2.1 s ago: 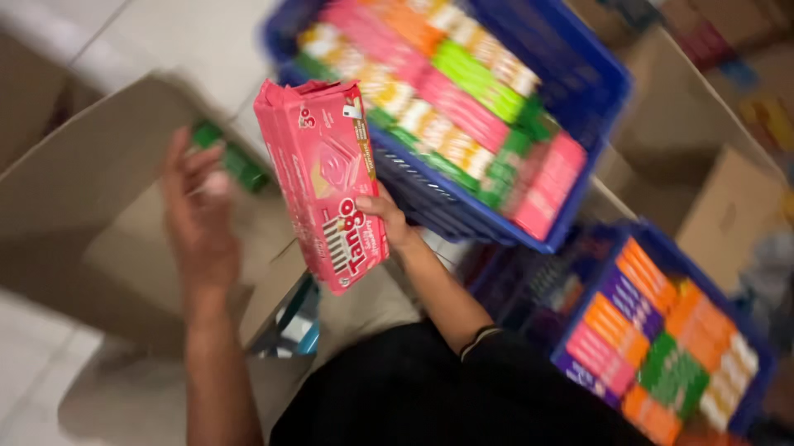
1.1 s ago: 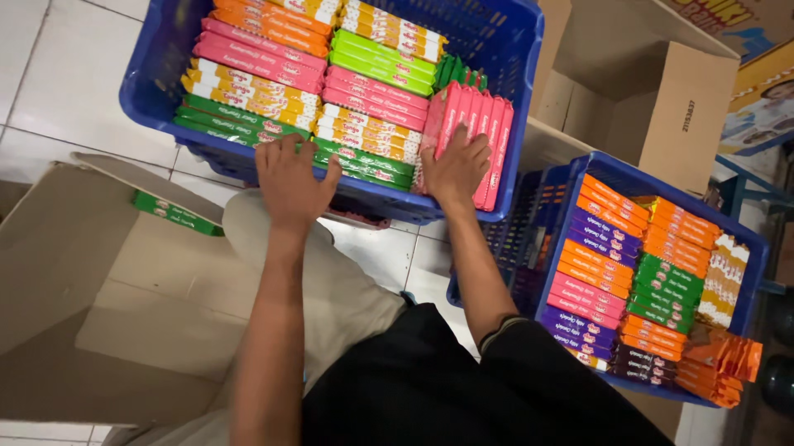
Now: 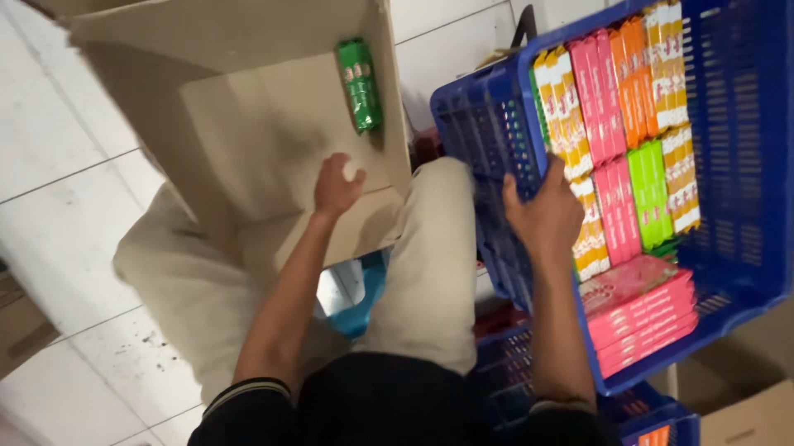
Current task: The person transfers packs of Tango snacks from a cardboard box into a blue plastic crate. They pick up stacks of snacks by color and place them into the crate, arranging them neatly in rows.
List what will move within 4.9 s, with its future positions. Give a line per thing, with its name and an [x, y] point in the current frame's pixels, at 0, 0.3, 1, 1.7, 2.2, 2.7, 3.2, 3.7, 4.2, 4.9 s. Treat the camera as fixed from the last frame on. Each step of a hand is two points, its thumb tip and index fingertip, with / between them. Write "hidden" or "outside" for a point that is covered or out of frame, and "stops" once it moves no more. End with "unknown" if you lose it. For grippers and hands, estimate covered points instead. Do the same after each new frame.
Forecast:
stack of dark green Tango packs: [360, 85] [360, 85] [352, 79] [338, 132] [399, 214] [574, 184] [585, 111] [568, 114] [552, 131] [552, 131]
large plain open cardboard box: [254, 130] [254, 130] [254, 130] [254, 130] [254, 130] [254, 130] [254, 130] [254, 130] [262, 149] [271, 120]
left hand: [369, 169]/[351, 154] [363, 135]/[334, 126] [369, 91]/[337, 84] [344, 167]/[315, 134] [386, 231]/[421, 264] [471, 184]/[495, 129] [514, 153]/[539, 114] [531, 162]/[541, 108] [268, 215]/[225, 193] [181, 200]/[179, 197]
right hand: [508, 183]/[550, 163] [506, 196]/[544, 179] [523, 196]/[566, 178] [473, 185]/[502, 149] [474, 183]/[432, 174] [559, 244]/[625, 179] [568, 168]/[599, 119] [558, 168]/[591, 119] [575, 185]/[599, 160] [403, 128]/[406, 107]

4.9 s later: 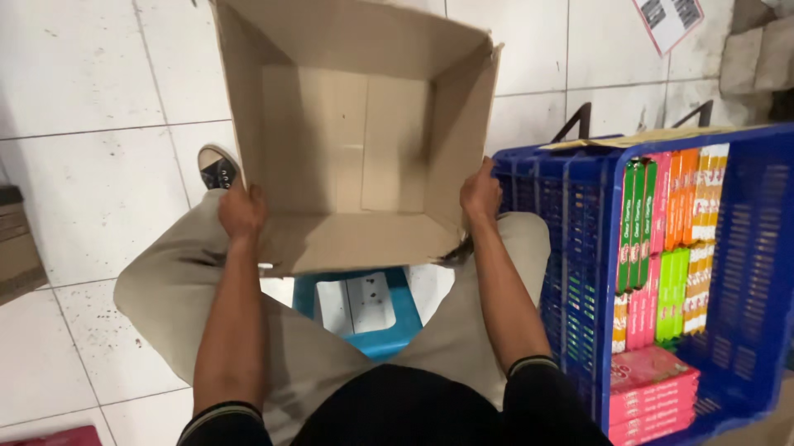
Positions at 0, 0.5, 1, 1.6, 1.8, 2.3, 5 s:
large plain open cardboard box: [354, 136] [366, 135] [284, 153] [209, 137] [160, 143] [140, 145] [166, 141]
left hand: [253, 188]/[249, 183] [252, 176]/[241, 149] [166, 229]/[153, 222] [262, 233]/[223, 205] [311, 251]/[296, 234] [261, 268]/[212, 251] outside
right hand: [479, 179]/[485, 161] [466, 193]/[473, 168] [403, 206]/[410, 174] [339, 202]/[340, 169] [283, 218]/[293, 186] [408, 260]/[399, 230] outside

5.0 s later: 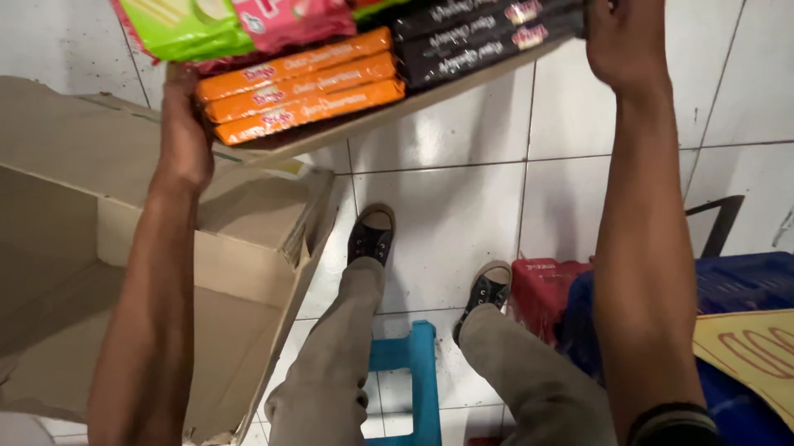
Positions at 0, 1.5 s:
cardboard box of assorted Tango packs: [372, 62] [499, 177]
left hand: [194, 77]/[210, 61] [337, 234]/[336, 190]
right hand: outside/[604, 2] [630, 240]/[623, 232]

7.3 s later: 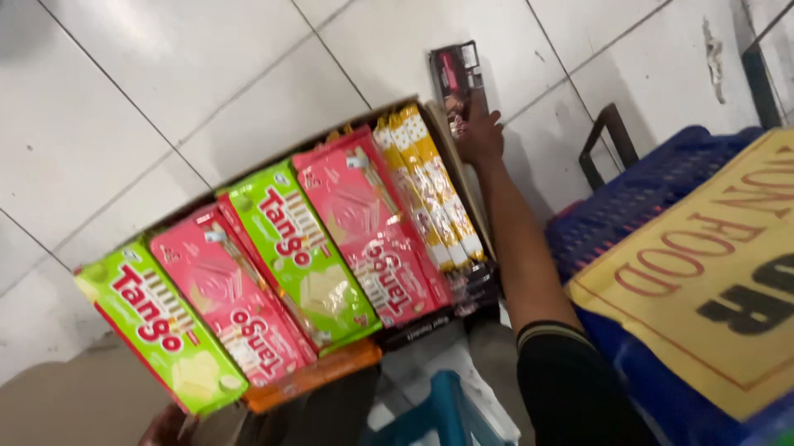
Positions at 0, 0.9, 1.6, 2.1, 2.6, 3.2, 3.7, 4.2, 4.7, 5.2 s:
cardboard box of assorted Tango packs: [298, 260] [328, 236] [325, 239] [329, 261] stops
stack of dark brown Tango packs: [459, 89] [446, 167] [439, 185] [505, 281] outside outside outside outside outside outside
light blue plastic stool: [434, 415] [434, 415] [434, 415] [434, 415] [434, 415] [434, 415] [434, 415] [434, 415] [434, 415] outside
left hand: [167, 408]/[178, 397] [203, 377]/[175, 359] [222, 406]/[191, 387] outside/[200, 437] outside outside outside outside outside outside
right hand: [453, 131]/[480, 89] [512, 245]/[486, 206] [418, 307]/[481, 232] [584, 393]/[599, 365] outside outside outside outside outside outside

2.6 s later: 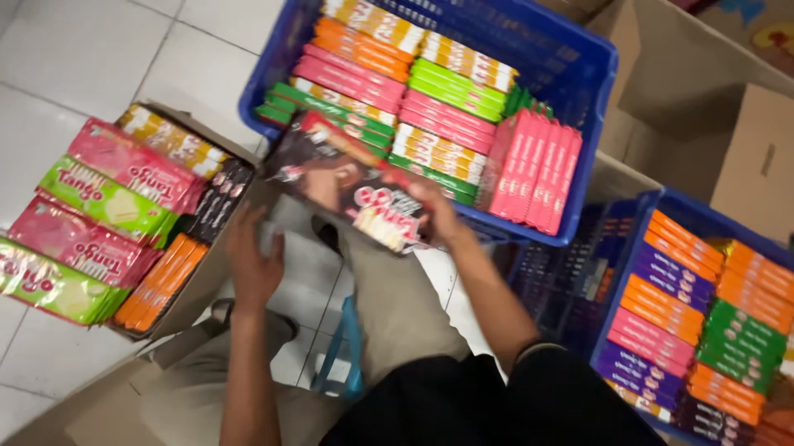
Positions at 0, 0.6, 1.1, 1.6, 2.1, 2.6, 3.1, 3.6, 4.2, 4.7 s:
stack of dark brown Tango packs: [351, 183] [441, 149] [430, 171] [415, 166] [418, 166] [428, 176] stops
stack of pink Tango packs: [136, 167] [136, 167] [136, 167] [136, 167] [136, 167] [136, 167] [136, 167] [136, 167] [130, 166] [154, 166]
light blue plastic stool: [340, 349] [340, 349] [340, 349] [340, 349] [340, 349] [343, 345] [321, 328] [321, 332] [316, 307] [316, 307]
left hand: [278, 232]/[263, 211] [371, 155]/[369, 137] [367, 150]/[366, 136] [371, 151]/[371, 122] [350, 234]/[336, 212] [369, 330]/[353, 346] [351, 297]/[331, 303] [332, 291]/[327, 296] [187, 163]/[138, 191] [215, 170]/[141, 188]
right hand: [415, 191]/[390, 178] [480, 188]/[479, 135] [463, 197]/[458, 159] [418, 196]/[429, 149] [418, 208]/[435, 160] [421, 202]/[428, 160] [411, 203]/[419, 162] [421, 209]/[429, 169] [422, 203]/[424, 163] [424, 199]/[428, 158]

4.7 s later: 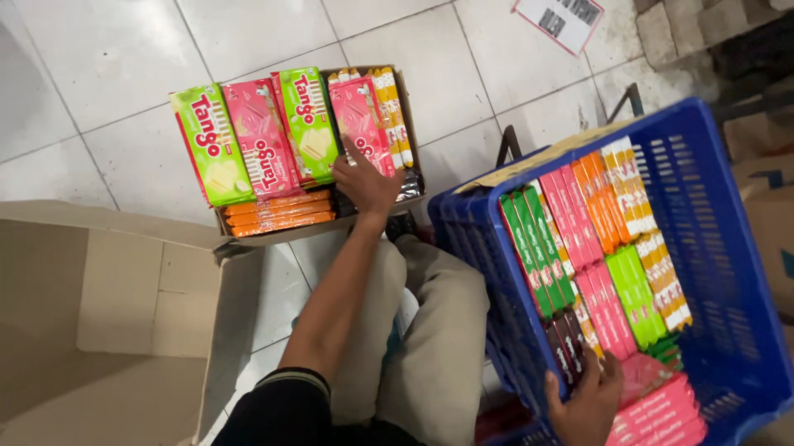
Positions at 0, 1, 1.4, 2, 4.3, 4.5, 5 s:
stack of pink Tango packs: [362, 126] [538, 263] [707, 327] [606, 325] [600, 322] stops
stack of lime green Tango packs: [212, 145] [212, 145] [212, 145] [212, 145] [196, 153] [177, 160] [447, 259]
left hand: [402, 173]/[343, 141] [527, 401]/[549, 316] [576, 331]/[593, 298] [565, 335]/[563, 275] [196, 173]/[177, 182] [182, 182]/[180, 188] [414, 315]/[395, 252]
right hand: [552, 376]/[588, 350] [558, 296]/[559, 259] [705, 378]/outside [596, 361]/[631, 327] unknown

